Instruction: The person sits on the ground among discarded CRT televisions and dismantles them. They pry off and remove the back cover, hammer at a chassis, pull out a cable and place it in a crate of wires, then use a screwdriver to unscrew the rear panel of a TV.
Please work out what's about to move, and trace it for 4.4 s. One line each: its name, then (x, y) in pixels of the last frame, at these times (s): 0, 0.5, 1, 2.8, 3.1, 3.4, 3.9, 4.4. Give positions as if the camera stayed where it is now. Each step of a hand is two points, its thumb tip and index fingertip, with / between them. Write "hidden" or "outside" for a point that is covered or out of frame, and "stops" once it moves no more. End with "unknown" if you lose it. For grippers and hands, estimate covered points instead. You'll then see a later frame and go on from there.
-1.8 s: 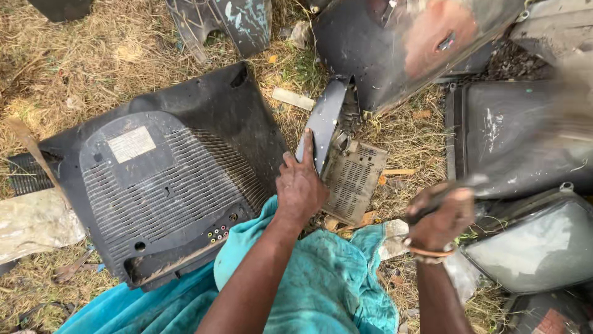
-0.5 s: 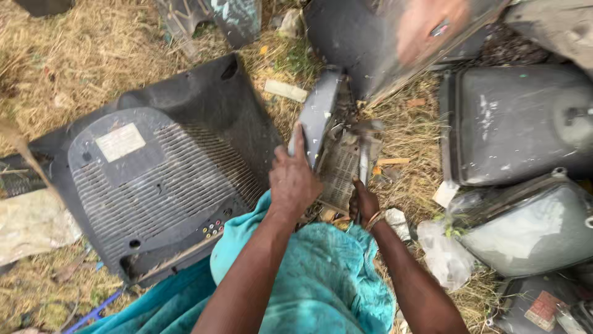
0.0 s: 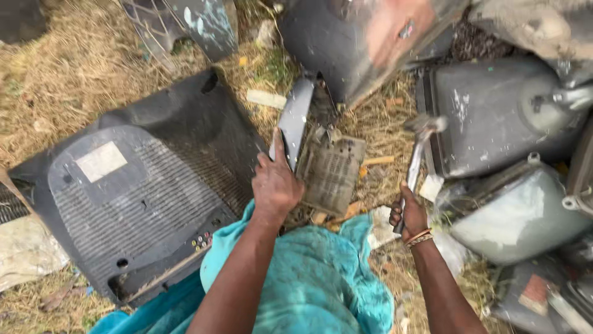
metal-handled hammer: (415, 162) (384, 166) stops
broken grey TV frame with beige vented base: (317, 148) (314, 145) (312, 141) hidden hidden hidden (321, 147) (306, 117)
right hand: (403, 182)/(398, 199) (320, 138)/(337, 119) (320, 139)/(338, 126) (140, 238)/(134, 236) (30, 325)/(20, 323) unknown

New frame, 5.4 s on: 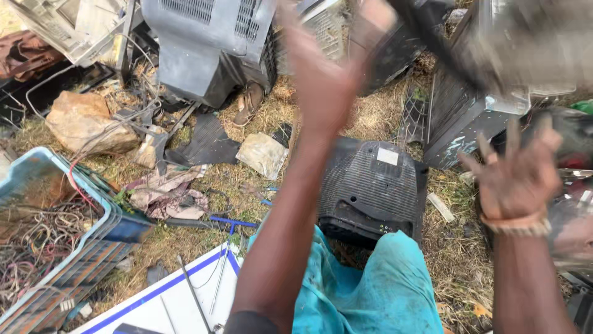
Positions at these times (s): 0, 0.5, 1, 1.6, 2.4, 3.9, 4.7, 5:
metal-handled hammer: (496, 331) (496, 331) (496, 331) (496, 331) outside (173, 250) outside outside
left hand: (381, 48)/(291, 11) (314, 166)/(292, 148) (336, 204)/(321, 181) (314, 229)/(309, 188) (308, 237)/(305, 191) (198, 258)/(166, 242) outside outside
right hand: (533, 154)/(550, 122) (434, 290)/(424, 278) outside outside outside (417, 323)/(411, 317) (433, 317)/(431, 314) (421, 311)/(417, 306)

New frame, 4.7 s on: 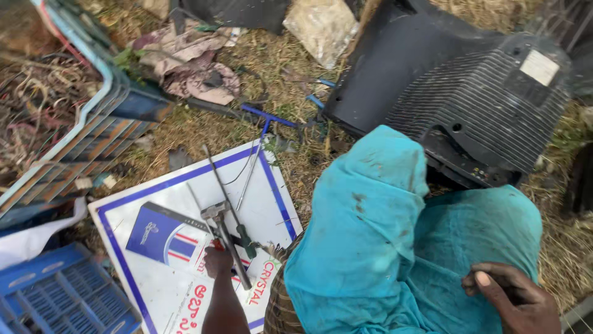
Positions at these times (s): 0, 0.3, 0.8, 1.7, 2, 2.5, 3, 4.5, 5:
red-handled screwdriver: (209, 230) (182, 217) (448, 154) (382, 130) (375, 125) (364, 126) (359, 131) (374, 119) (376, 115)
left hand: (229, 241)/(211, 248) (187, 221)/(193, 234) (431, 199)/(434, 184) (443, 159)/(429, 129) (449, 163)/(438, 137) (457, 175)/(446, 147) (454, 176)/(444, 145) (451, 158)/(447, 135) (448, 160)/(446, 143)
right hand: (489, 275)/(484, 268) (493, 280)/(486, 269) (439, 225)/(441, 189) (405, 145)/(401, 115) (399, 132)/(390, 110) (380, 126)/(375, 109) (385, 131)/(370, 116) (378, 121)/(386, 120) (378, 119)/(387, 122)

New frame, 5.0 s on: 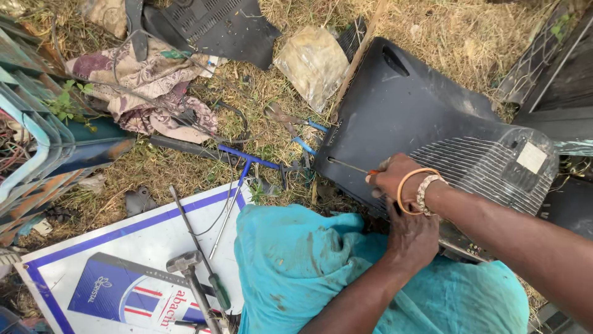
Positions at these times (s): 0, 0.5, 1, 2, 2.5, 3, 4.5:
red-handled screwdriver: (366, 172) (360, 169) (364, 168) hidden hidden (345, 166) (360, 169)
left hand: (432, 223)/(430, 204) (435, 215)/(439, 197) (435, 218)/(439, 193) (344, 164)/(348, 156) (334, 163)/(338, 159) (333, 173)/(318, 154) (344, 181)/(312, 160)
right hand: (370, 180)/(377, 181) (383, 185)/(380, 171) (376, 179)/(376, 159) (367, 179)/(367, 168) (359, 181)/(357, 169) (337, 166)/(341, 158) (342, 171)/(351, 161)

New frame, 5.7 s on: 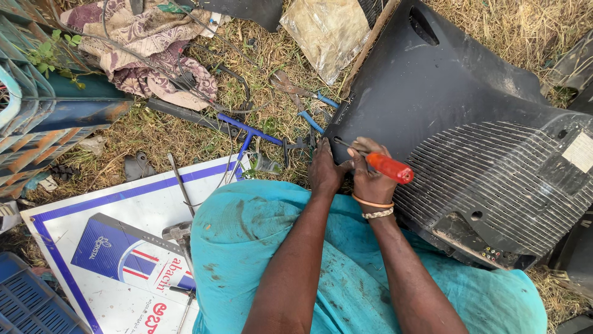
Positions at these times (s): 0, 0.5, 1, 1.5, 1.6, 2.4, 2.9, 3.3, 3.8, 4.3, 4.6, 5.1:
red-handled screwdriver: (368, 157) (368, 157) (428, 165) outside outside (507, 52) (473, 45) (462, 20) (459, 19) (471, 12) stops
left hand: (353, 165)/(323, 138) (352, 163)/(324, 136) (358, 161)/(323, 134) (357, 148)/(336, 124) (362, 146)/(336, 126) (331, 128)/(310, 138) (326, 129)/(305, 138) (328, 132)/(307, 141) (328, 133)/(307, 145) (329, 132)/(307, 143) (329, 132)/(307, 143) (343, 139)/(322, 139)
right hand: (350, 151)/(361, 140) (350, 152)/(358, 137) (415, 170)/(442, 152) outside outside (528, 72)/(530, 54) (485, 66)/(483, 61) (477, 36)/(474, 37) (475, 37)/(483, 38) (493, 28)/(484, 22) (489, 25)/(488, 23) (478, 23)/(483, 24)

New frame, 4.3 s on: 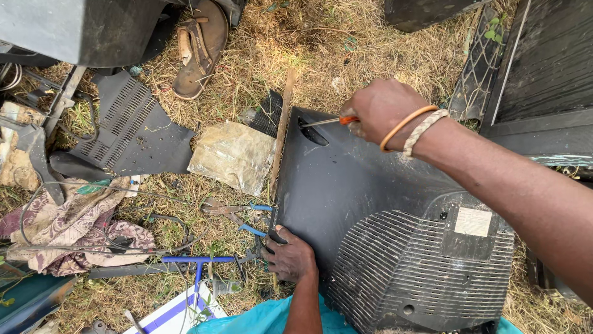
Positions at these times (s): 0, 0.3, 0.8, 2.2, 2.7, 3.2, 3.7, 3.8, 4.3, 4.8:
red-handled screwdriver: (339, 120) (339, 122) (340, 119) (347, 111) (358, 117) (353, 117) (350, 108) (355, 107) (321, 117) hidden
left hand: (279, 227)/(266, 239) (279, 227)/(265, 238) (294, 230)/(277, 231) (301, 228)/(285, 227) (305, 231)/(289, 229) (304, 227)/(287, 224) (300, 218)/(285, 217) (299, 218)/(284, 219) (289, 220)/(274, 225) (282, 220)/(267, 225)
right hand: (360, 128)/(354, 123) (356, 128)/(356, 124) (348, 127)/(355, 122) (380, 114)/(357, 99) (381, 123)/(378, 107) (360, 120)/(382, 120) (357, 115)/(359, 100) (372, 115)/(376, 104) (352, 120)/(354, 110) (318, 122)/(316, 110)

